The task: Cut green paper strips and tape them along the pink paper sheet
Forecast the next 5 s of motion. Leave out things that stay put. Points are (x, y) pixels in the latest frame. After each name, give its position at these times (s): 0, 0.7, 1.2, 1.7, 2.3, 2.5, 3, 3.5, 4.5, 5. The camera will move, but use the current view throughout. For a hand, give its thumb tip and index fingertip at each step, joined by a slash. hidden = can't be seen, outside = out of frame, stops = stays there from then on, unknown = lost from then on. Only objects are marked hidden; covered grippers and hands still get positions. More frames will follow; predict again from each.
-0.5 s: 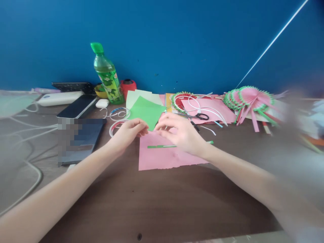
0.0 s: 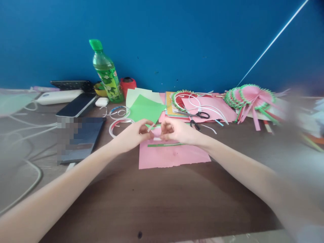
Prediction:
thin green paper strip: (158, 126) (170, 124) (169, 124) (171, 125) (171, 125) (171, 125) (171, 125) (171, 125) (168, 126) (173, 123)
left hand: (154, 134)/(154, 128) (150, 143)/(154, 132) (151, 142)/(155, 132) (151, 140)/(154, 130) (155, 141)/(155, 132) (154, 142)/(155, 131) (153, 143)/(155, 130) (153, 143)/(156, 130) (153, 144)/(156, 129) (145, 133)/(150, 120)
right hand: (161, 139)/(164, 133) (161, 138)/(165, 134) (161, 139)/(164, 136) (160, 143)/(161, 139) (161, 143)/(160, 140) (160, 143)/(160, 140) (160, 143)/(161, 140) (159, 143)/(163, 140) (171, 123)/(170, 124) (195, 113)/(195, 111)

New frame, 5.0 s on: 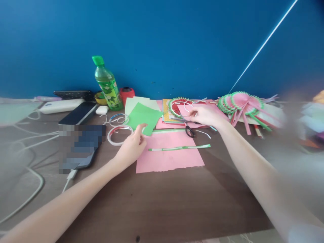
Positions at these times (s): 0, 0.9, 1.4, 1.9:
green paper sheet: (143, 117) (146, 120) (148, 117) (149, 113)
black-handled scissors: (186, 124) (190, 120) (190, 117) (194, 115)
left hand: (144, 140)/(147, 128) (155, 114)/(156, 103) (154, 108)/(156, 96) (149, 93)/(146, 78)
right hand: (189, 120)/(189, 118) (195, 127)/(192, 124) (195, 124)/(190, 123) (194, 118)/(193, 119)

